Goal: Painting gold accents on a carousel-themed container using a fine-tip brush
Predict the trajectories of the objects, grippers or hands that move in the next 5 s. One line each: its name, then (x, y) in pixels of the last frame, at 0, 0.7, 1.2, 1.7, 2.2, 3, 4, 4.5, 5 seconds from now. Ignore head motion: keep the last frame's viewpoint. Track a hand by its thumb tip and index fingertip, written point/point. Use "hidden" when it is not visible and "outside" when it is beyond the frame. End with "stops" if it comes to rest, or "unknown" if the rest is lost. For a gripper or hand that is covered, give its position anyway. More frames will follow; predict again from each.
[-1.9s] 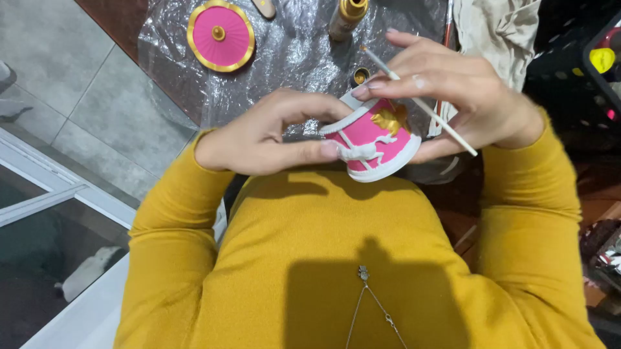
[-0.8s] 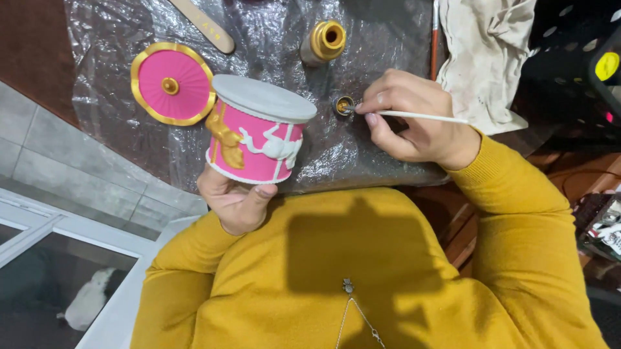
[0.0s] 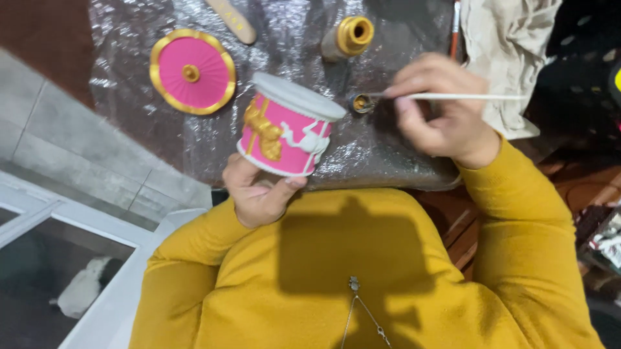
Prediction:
pink carousel container: (289, 126) (298, 146) (317, 165) (320, 169) (322, 172) (323, 173) (321, 174) (323, 173) (323, 165)
white-handled fine paintbrush: (448, 97) (473, 245) (486, 235) (462, 246) (456, 250) (466, 276) (461, 268) (462, 268) (457, 263)
left hand: (301, 178)/(292, 168) (324, 205)/(308, 192) (332, 226)/(323, 204) (335, 228)/(326, 210) (336, 230)/(328, 211) (326, 232)/(331, 213) (321, 228)/(330, 219) (321, 231)/(329, 220) (339, 227)/(325, 207)
right hand: (400, 97)/(389, 94) (421, 222)/(430, 220) (420, 217)/(422, 212) (395, 224)/(402, 220) (393, 224)/(399, 221) (399, 240)/(400, 234) (392, 237)/(398, 231) stops

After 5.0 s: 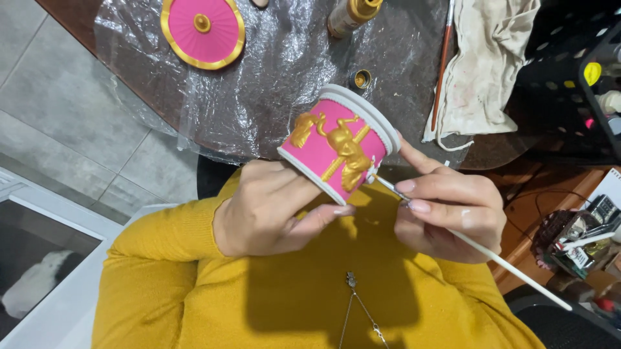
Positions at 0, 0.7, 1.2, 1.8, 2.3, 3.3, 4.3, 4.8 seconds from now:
white-handled fine paintbrush: (471, 242) (467, 231) (510, 198) (501, 172) (498, 174) (497, 182) stops
left hand: (350, 208)/(337, 186) (356, 206)/(340, 185) (348, 209)/(349, 178) (348, 199)/(329, 183) stops
right hand: (399, 222)/(415, 209) (399, 209)/(416, 194) (445, 191)/(453, 182) (431, 161)/(440, 160) (427, 163)/(436, 161) (425, 169)/(435, 163) (436, 178)/(440, 166) (435, 172)/(454, 160)

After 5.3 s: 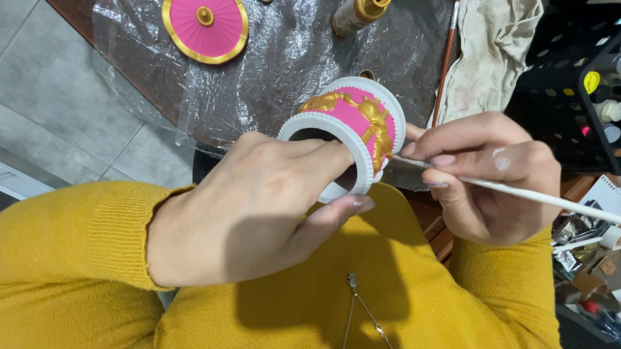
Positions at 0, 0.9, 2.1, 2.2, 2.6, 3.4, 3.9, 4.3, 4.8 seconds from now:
pink carousel container: (345, 135) (324, 107) (333, 117) (341, 127) (344, 144) (342, 147) stops
white-handled fine paintbrush: (506, 189) (488, 105) (558, 162) (560, 199) (510, 240) (493, 240) (493, 241) (490, 239) (487, 238)
left hand: (363, 204)/(336, 185) (335, 172)/(325, 143) (355, 174)/(338, 158) (363, 186)/(357, 157) (354, 202)/(363, 189) (343, 208)/(360, 195) (341, 210)/(359, 194) (340, 208)/(358, 194) (346, 208)/(354, 185)
right hand: (439, 178)/(439, 166) (413, 99)/(427, 100) (497, 149)/(498, 145) (479, 190)/(483, 184) (431, 210)/(450, 205) (415, 217)/(437, 207) (416, 216)/(436, 205) (414, 210)/(432, 203) (413, 205)/(432, 202)

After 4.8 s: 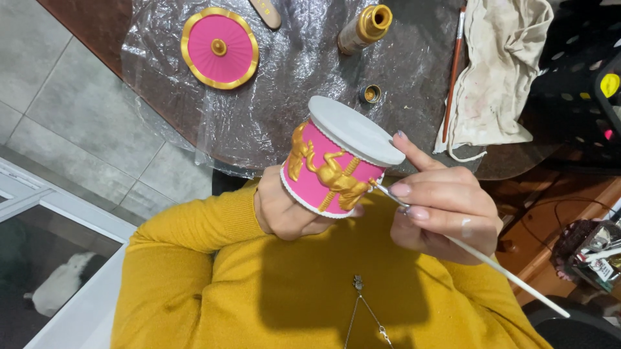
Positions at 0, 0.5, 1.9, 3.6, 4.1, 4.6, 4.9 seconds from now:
pink carousel container: (339, 157) (338, 156) (336, 153) (333, 157) (326, 162) (329, 143) (338, 140)
white-handled fine paintbrush: (470, 249) (472, 250) (490, 248) (514, 341) (516, 238) (521, 203) (522, 150)
left hand: (347, 216)/(352, 194) (347, 213)/(352, 198) (353, 210)/(341, 188) (353, 208)/(337, 197) (342, 216)/(348, 203) (338, 207)/(321, 185) (349, 203)/(332, 190)
right hand: (401, 215)/(415, 212) (396, 214)/(416, 214) (417, 225)/(426, 221) (534, 279)/(536, 283) (440, 225)/(442, 216) (428, 203)/(445, 202) (418, 163)/(430, 156)

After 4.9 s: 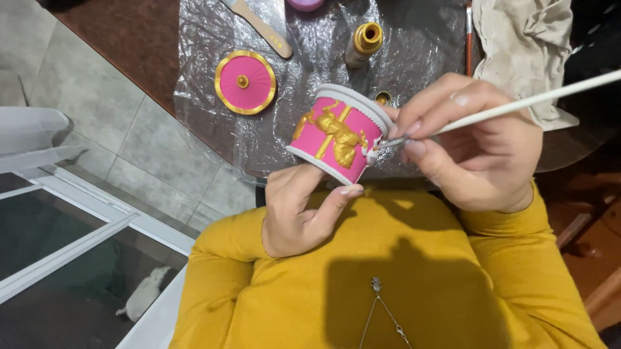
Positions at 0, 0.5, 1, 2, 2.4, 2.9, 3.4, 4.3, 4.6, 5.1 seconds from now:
white-handled fine paintbrush: (500, 111) (488, 120) (480, 122) (478, 128) (480, 133) (479, 144) (478, 143) (463, 148) (462, 149) (469, 160)
right hand: (405, 140)/(415, 132) (399, 136)/(407, 132) (395, 139)/(402, 134) (395, 142)/(402, 138) (397, 145)/(403, 140) (399, 151)/(403, 144) (416, 150)/(422, 145) (393, 147)/(399, 145) (391, 146)/(400, 147) (395, 154)/(401, 154)

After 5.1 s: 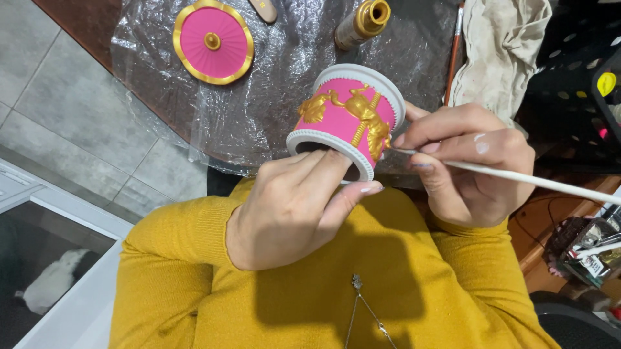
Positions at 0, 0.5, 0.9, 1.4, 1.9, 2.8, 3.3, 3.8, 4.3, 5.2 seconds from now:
pink carousel container: (347, 122) (348, 121) (348, 121) (350, 120) (346, 122) (342, 124) (344, 124) (345, 122) (346, 121) (388, 182)
white-handled fine paintbrush: (506, 174) (506, 178) (504, 183) (508, 164) (502, 170) (494, 179) (496, 185) (498, 195) (503, 194) (452, 148)
left hand: (377, 185)/(348, 174) (376, 185)/(349, 171) (374, 184)/(348, 168) (369, 186)/(347, 167) (372, 186)/(340, 183) (370, 187)/(343, 183) (365, 183)/(343, 178) (368, 187)/(345, 170) (367, 188)/(347, 166) (357, 174)/(385, 158)
right hand: (425, 157)/(422, 156) (424, 162)/(422, 159) (422, 164)/(432, 160) (435, 151)/(443, 146) (431, 157)/(436, 151) (421, 165)/(426, 160) (421, 176)/(430, 168) (418, 177)/(422, 171) (425, 174)/(425, 167) (409, 209)/(400, 122)

